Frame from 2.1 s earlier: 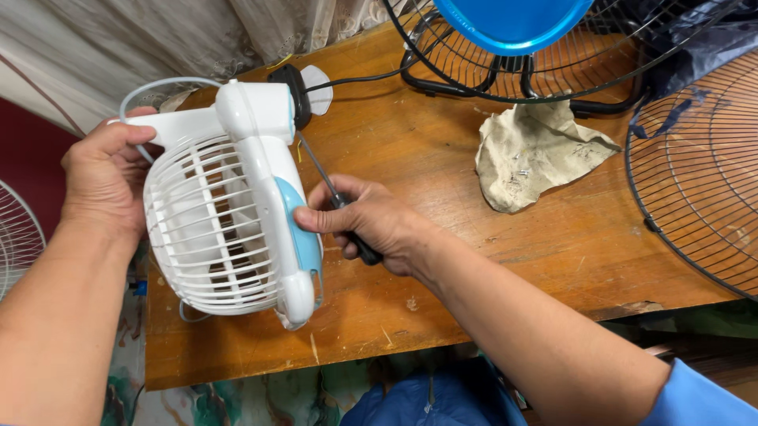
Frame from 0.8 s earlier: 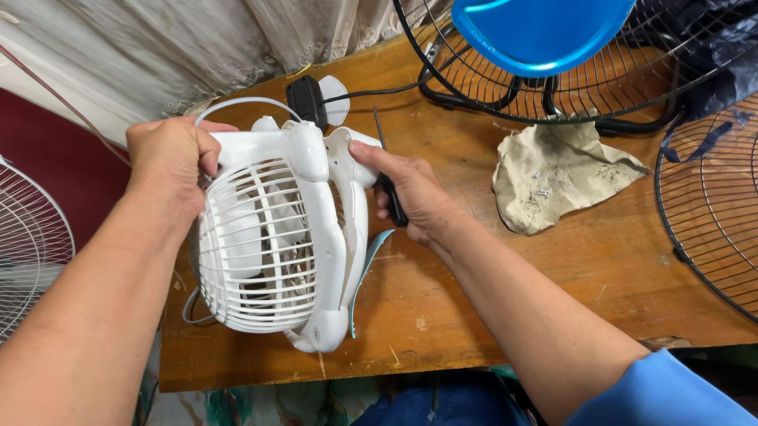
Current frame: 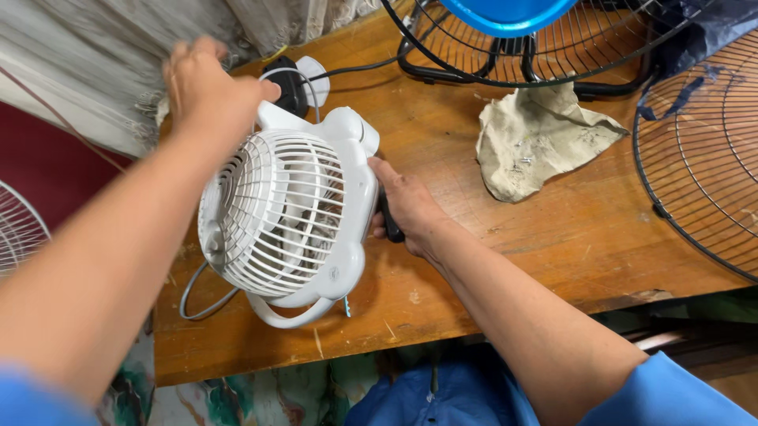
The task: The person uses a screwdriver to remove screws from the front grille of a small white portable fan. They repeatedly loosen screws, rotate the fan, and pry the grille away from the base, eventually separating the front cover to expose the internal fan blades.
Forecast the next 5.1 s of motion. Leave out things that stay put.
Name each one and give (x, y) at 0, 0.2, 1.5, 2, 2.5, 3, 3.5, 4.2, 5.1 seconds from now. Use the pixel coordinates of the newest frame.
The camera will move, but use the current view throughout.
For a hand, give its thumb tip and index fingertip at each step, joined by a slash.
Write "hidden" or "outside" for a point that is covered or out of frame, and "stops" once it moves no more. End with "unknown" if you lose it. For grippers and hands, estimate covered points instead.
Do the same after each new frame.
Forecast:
small white portable fan: (290, 211) (267, 181) (213, 163) (195, 169) (196, 186) (203, 182) (218, 186) (223, 189) (221, 177)
black-handled screwdriver: (387, 213) (360, 186) (343, 208) (251, 181) (240, 170) (220, 157) (189, 196) (192, 209) (242, 182)
left hand: (269, 94)/(240, 76) (326, 273)/(288, 217) (196, 136)/(187, 125) (181, 167)/(178, 92) (172, 159)/(186, 95) (149, 170)/(169, 117) (138, 221)/(156, 166) (136, 236)/(150, 174) (194, 167)/(196, 121)
right hand: (368, 158)/(362, 194) (343, 125)/(340, 157) (313, 197)/(312, 194) (164, 212)/(235, 179) (179, 218)/(236, 196) (168, 222)/(228, 180) (152, 269)/(205, 198) (153, 286)/(208, 208) (193, 226)/(235, 202)

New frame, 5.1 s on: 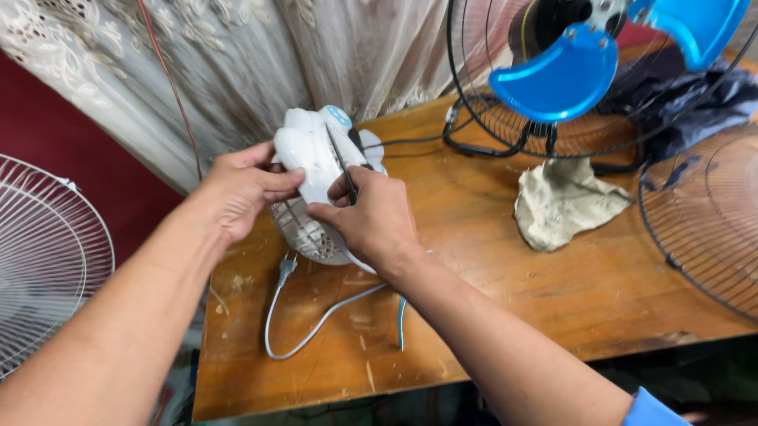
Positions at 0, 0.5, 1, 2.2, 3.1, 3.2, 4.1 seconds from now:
small white portable fan: (322, 183) (352, 182) (357, 167) (360, 120) (358, 138) (358, 139) (381, 200)
black-handled screwdriver: (349, 183) (376, 160) (380, 119) (436, 114) (441, 52) (441, 53) (503, 193)
left hand: (299, 176)/(298, 146) (354, 152)/(335, 119) (364, 155)/(359, 153) (395, 79)/(381, 98) (393, 108)/(382, 136) (393, 109)/(382, 137) (439, 233)/(420, 241)
right hand: (309, 212)/(337, 200) (349, 182)/(371, 183) (343, 133)/(358, 131) (399, 82)/(412, 94) (406, 83)/(413, 58) (406, 82)/(408, 69) (462, 202)/(465, 187)

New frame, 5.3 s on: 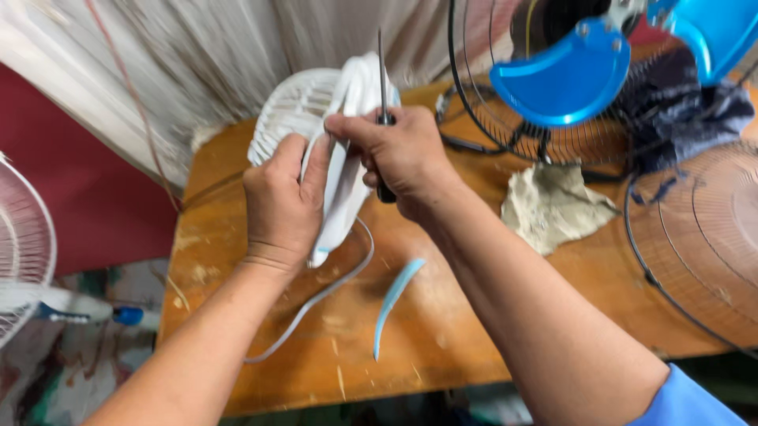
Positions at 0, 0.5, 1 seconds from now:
black-handled screwdriver: (385, 122) (364, 92) (347, 80)
left hand: (327, 140)/(310, 164) (314, 108)/(296, 121) (309, 93)/(313, 90)
right hand: (334, 124)/(354, 142) (323, 101)/(335, 119) (313, 86)/(329, 107)

